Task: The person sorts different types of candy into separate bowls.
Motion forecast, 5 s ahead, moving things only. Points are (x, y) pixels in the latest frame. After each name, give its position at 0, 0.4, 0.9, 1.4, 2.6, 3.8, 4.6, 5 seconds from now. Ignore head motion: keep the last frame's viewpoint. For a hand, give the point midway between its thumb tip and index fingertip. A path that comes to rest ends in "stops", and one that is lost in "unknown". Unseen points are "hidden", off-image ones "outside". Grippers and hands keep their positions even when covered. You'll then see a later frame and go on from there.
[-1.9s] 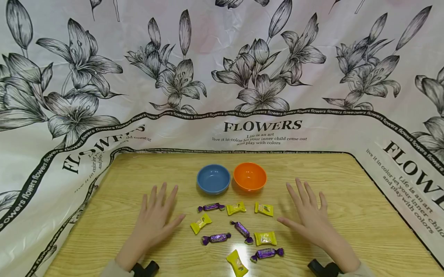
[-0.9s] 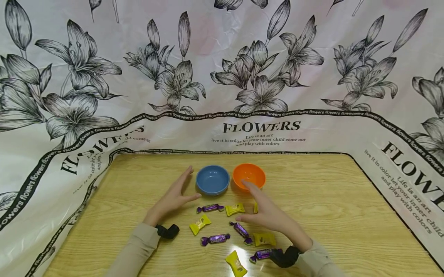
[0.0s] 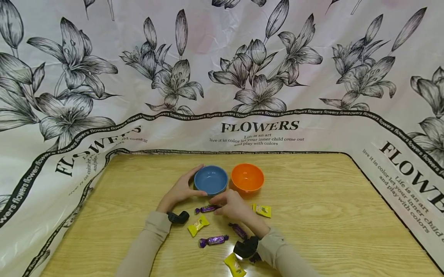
purple wrapped candy: (208, 209) (208, 210) (209, 211) (207, 203) (210, 182) stops
right hand: (215, 206) (215, 208) (216, 211) (214, 203) (216, 179) (216, 203) (220, 242) (221, 240)

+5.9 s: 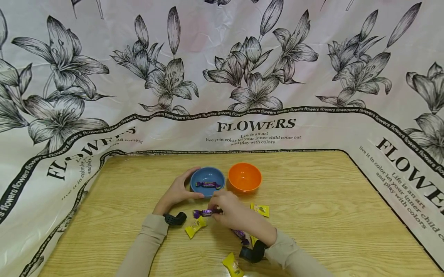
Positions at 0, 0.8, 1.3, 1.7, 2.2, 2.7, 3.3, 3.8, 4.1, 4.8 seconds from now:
purple wrapped candy: (207, 213) (206, 185) (207, 188) (207, 189) (209, 189) (209, 189) (209, 189) (209, 189) (209, 189) hidden
purple wrapped candy: (239, 235) (239, 235) (239, 235) (239, 235) (239, 235) (239, 235) (238, 229) (236, 229) (234, 221) (214, 188)
right hand: (214, 213) (210, 186) (213, 189) (211, 187) (220, 189) (242, 208) (245, 235) (246, 230) (243, 222) (223, 191)

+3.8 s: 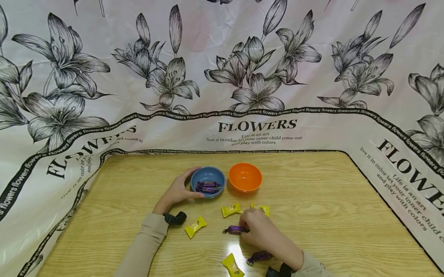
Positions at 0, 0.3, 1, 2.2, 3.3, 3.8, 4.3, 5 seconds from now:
purple wrapped candy: (236, 229) (234, 222) (214, 188) (209, 183) stops
right hand: (246, 231) (243, 222) (223, 191) (217, 182) (240, 191) (260, 226) (270, 250) (269, 252)

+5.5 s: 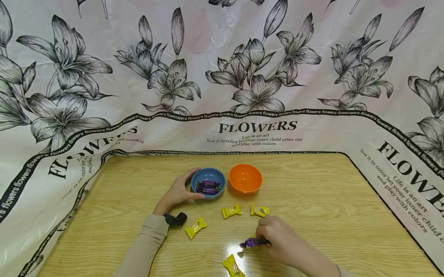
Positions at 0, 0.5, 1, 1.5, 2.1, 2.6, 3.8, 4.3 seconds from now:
purple wrapped candy: (255, 242) (236, 212) (213, 186) (208, 185) stops
right hand: (264, 242) (244, 213) (221, 188) (214, 187) (214, 189) (210, 188) (200, 227) (202, 228)

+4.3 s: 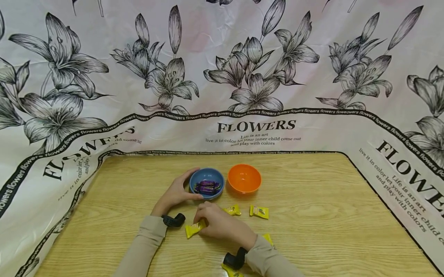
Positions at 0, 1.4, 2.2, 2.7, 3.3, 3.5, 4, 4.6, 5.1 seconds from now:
yellow wrapped candy: (196, 228) (234, 172) (242, 175) (241, 179) stops
left hand: (205, 181) (230, 178) (243, 176) stops
right hand: (201, 228) (238, 173) (247, 176) (246, 179) (245, 178) (245, 174) (241, 186) (235, 211) (237, 216)

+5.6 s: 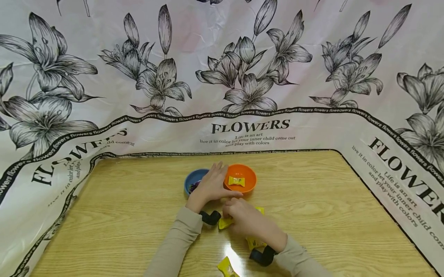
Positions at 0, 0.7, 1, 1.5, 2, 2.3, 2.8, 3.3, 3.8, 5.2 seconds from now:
yellow wrapped candy: (226, 222) (236, 192) (237, 178) (237, 184) (237, 186) stops
yellow wrapped candy: (259, 211) (259, 211) (259, 211) (259, 211) (259, 211) (259, 211) (259, 211) (259, 211) (253, 212) (262, 177)
right hand: (233, 221) (240, 193) (241, 179) (241, 184) (243, 186) (242, 184) (258, 183) (260, 202) (256, 212) (262, 175)

